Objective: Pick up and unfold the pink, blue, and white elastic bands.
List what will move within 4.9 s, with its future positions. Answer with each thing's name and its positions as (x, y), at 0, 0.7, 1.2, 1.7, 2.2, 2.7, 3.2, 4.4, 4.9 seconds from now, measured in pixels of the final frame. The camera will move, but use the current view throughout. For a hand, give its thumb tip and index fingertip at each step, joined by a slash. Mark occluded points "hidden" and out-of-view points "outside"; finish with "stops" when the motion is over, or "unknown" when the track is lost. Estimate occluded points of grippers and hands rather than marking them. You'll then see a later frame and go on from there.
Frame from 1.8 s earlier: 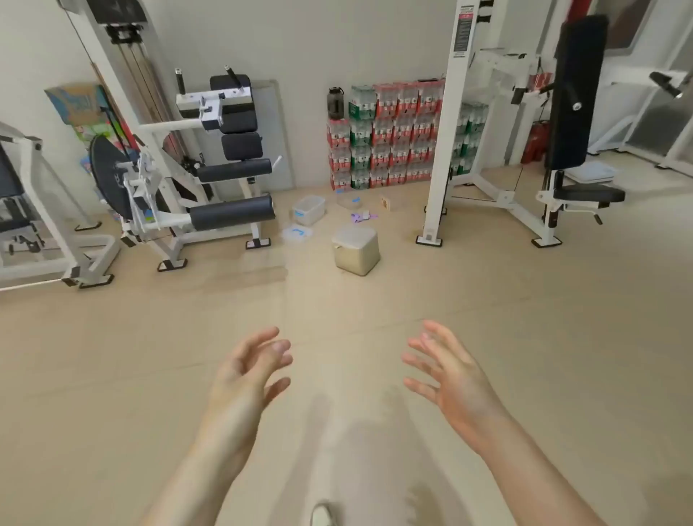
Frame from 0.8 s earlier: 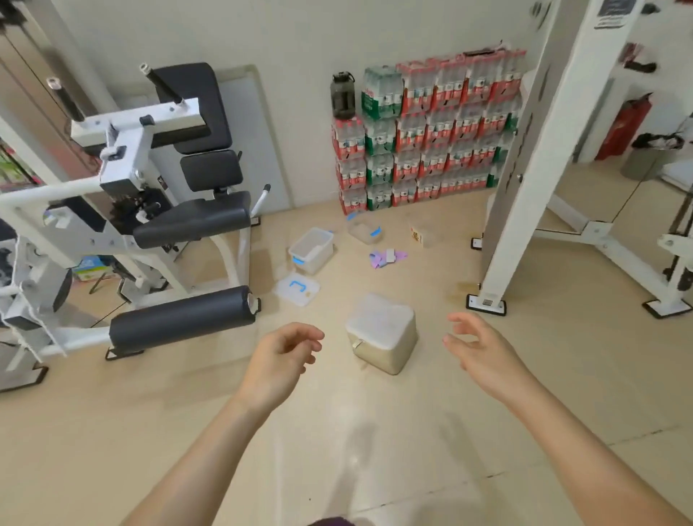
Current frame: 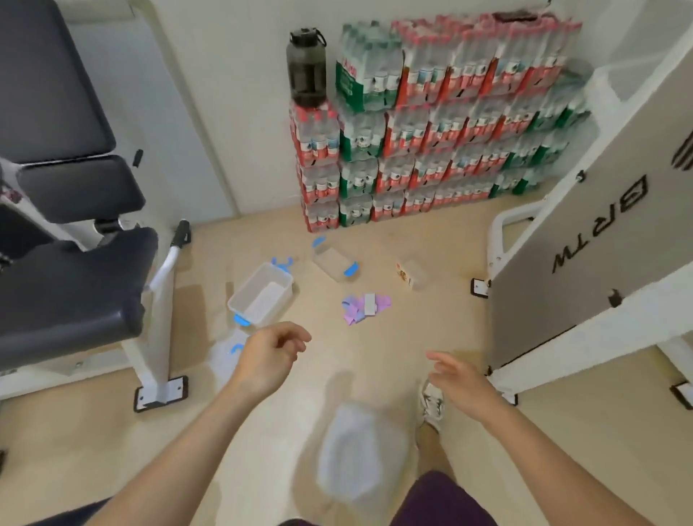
pink elastic band: (358, 308) (358, 308) (358, 308) (351, 308) (349, 228) (352, 238) (326, 237) (317, 255) (301, 266)
blue elastic band: (349, 305) (349, 305) (349, 305) (356, 309) (349, 236) (367, 235) (348, 231) (373, 227) (357, 256)
white elastic band: (370, 305) (370, 305) (370, 305) (368, 304) (375, 232) (367, 258) (362, 253) (367, 243) (372, 265)
left hand: (282, 348)/(309, 345) (352, 274)/(366, 264) (358, 311)/(359, 302) (355, 306)/(353, 304) (343, 244)/(345, 240) (352, 242)/(359, 243) (313, 236)/(319, 232) (293, 256)/(295, 261) (307, 265)/(306, 261)
right hand: (428, 378)/(421, 358) (401, 281)/(397, 279) (367, 302)/(381, 291) (366, 307)/(365, 306) (377, 236)/(381, 211) (360, 244)/(357, 240) (356, 241)/(350, 239) (381, 241)/(383, 231) (368, 254)/(363, 255)

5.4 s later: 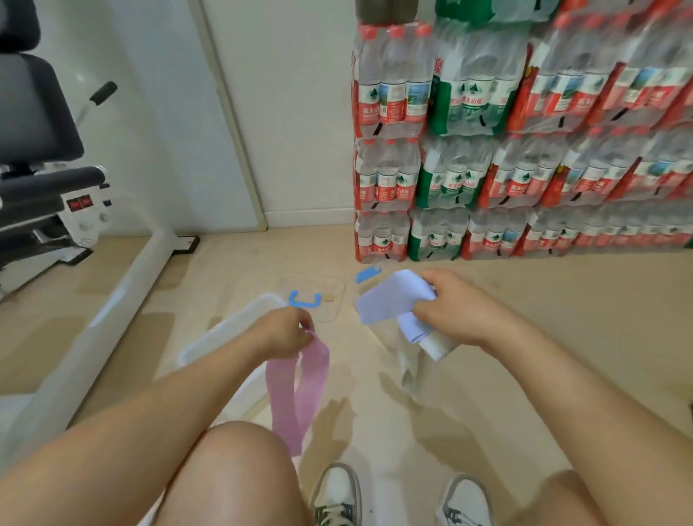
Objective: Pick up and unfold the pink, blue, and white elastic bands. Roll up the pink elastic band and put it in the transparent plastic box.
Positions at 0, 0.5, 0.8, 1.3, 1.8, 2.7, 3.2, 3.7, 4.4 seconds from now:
pink elastic band: (298, 385) (317, 404) stops
blue elastic band: (394, 300) (403, 308) (403, 305) (368, 352) (393, 403) stops
white elastic band: (429, 349) (427, 346) (440, 351) (535, 302) (536, 310) (537, 423) (499, 398) stops
left hand: (308, 333)/(311, 335) (371, 320)/(380, 268) (427, 288)/(417, 285) (399, 324)/(402, 317) (449, 294)/(452, 318) (481, 404)/(488, 389) (447, 350)/(461, 355) (249, 351)/(279, 358) (236, 460)/(248, 457)
right hand: (424, 305)/(411, 307) (415, 309)/(394, 300) (432, 308)/(408, 282) (531, 295)/(517, 257) (564, 305)/(523, 269) (573, 434)/(560, 417) (558, 405)/(549, 384) (411, 293)/(401, 297) (313, 473)/(322, 437)

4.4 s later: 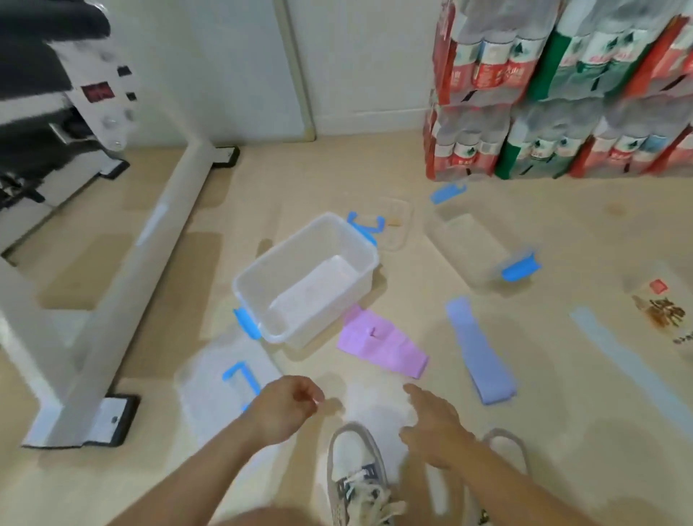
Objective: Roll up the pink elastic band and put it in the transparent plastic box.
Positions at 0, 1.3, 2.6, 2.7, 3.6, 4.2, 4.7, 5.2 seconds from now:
pink elastic band: (381, 343) hidden (423, 226) (451, 245) (500, 246) (519, 204) (488, 261) (541, 266)

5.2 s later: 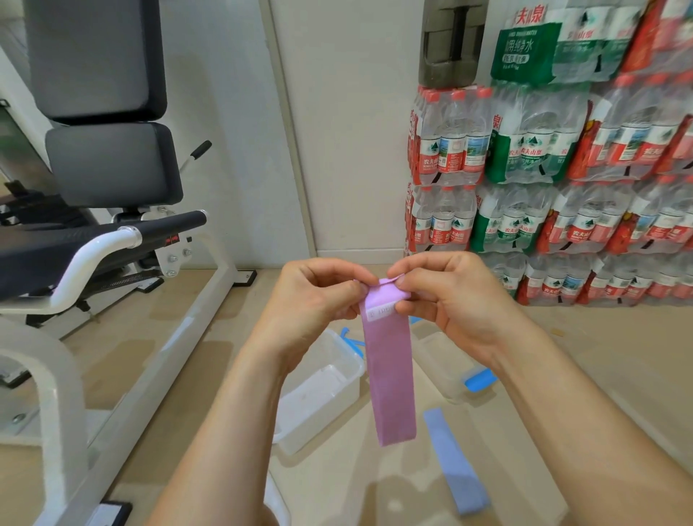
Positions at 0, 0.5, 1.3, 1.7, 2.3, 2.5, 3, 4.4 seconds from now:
pink elastic band: (390, 360) (386, 350) (391, 346) (395, 351) (391, 344) (383, 347) (394, 338) (403, 346)
left hand: (364, 289)/(379, 283) (369, 288)/(378, 279) (380, 272)/(384, 270) (372, 286)/(381, 275) (388, 285)/(384, 276) (384, 284)/(389, 281) (381, 282)/(383, 272) (384, 285)/(380, 275)
right hand: (395, 286)/(385, 281) (386, 282)/(383, 272) (391, 270)/(389, 271) (395, 285)/(387, 279) (390, 285)/(392, 274) (391, 281)/(390, 272) (395, 290)/(386, 279) (398, 277)/(393, 269)

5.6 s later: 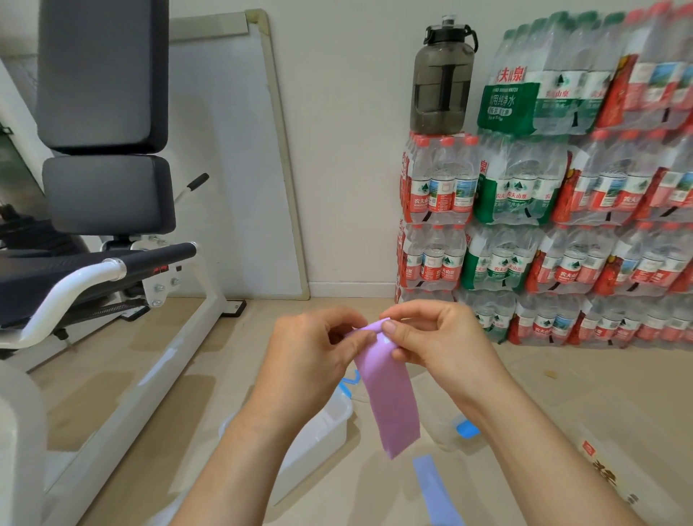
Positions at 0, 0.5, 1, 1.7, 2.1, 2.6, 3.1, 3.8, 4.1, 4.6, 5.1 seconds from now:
pink elastic band: (389, 385) (378, 401) (367, 383) (381, 377) (394, 399) (392, 412) (382, 382) (373, 382) (386, 386) (373, 380) (368, 391)
left hand: (370, 333)/(374, 331) (361, 332)/(367, 321) (369, 331)/(365, 321) (374, 344)/(377, 323) (377, 392)/(395, 315) (379, 422)/(402, 359) (379, 332)/(374, 329) (369, 328)/(367, 319) (370, 334)/(368, 321) (375, 333)/(371, 320) (372, 326)/(368, 316)
right hand: (382, 324)/(376, 319) (380, 323)/(376, 320) (382, 327)/(378, 317) (384, 336)/(377, 317) (378, 346)/(378, 313) (384, 369)/(368, 333) (383, 329)/(383, 317) stops

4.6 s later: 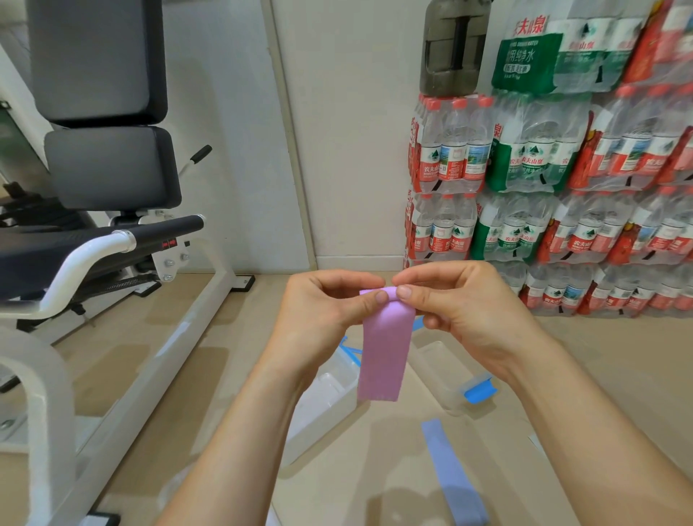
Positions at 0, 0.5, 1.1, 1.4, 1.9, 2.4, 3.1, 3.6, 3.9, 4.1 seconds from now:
pink elastic band: (386, 343) (381, 353) (405, 340) (402, 336) (402, 341) (393, 341) (386, 342) (392, 342) (394, 329) (396, 332)
left hand: (388, 297)/(383, 284) (384, 290)/(380, 280) (394, 309)/(391, 289) (391, 298)/(387, 288) (388, 305)/(383, 286) (388, 282)/(393, 279) (390, 286)/(389, 283) (390, 292)/(385, 277) (394, 279)/(401, 281) (389, 288)/(385, 274)
right hand: (393, 291)/(389, 285) (394, 291)/(391, 284) (402, 288)/(397, 272) (400, 288)/(395, 274) (398, 291)/(398, 276) (396, 290)/(397, 274) (394, 290)/(390, 273) (394, 279)/(383, 283) (402, 285)/(397, 275) (398, 284)/(394, 275)

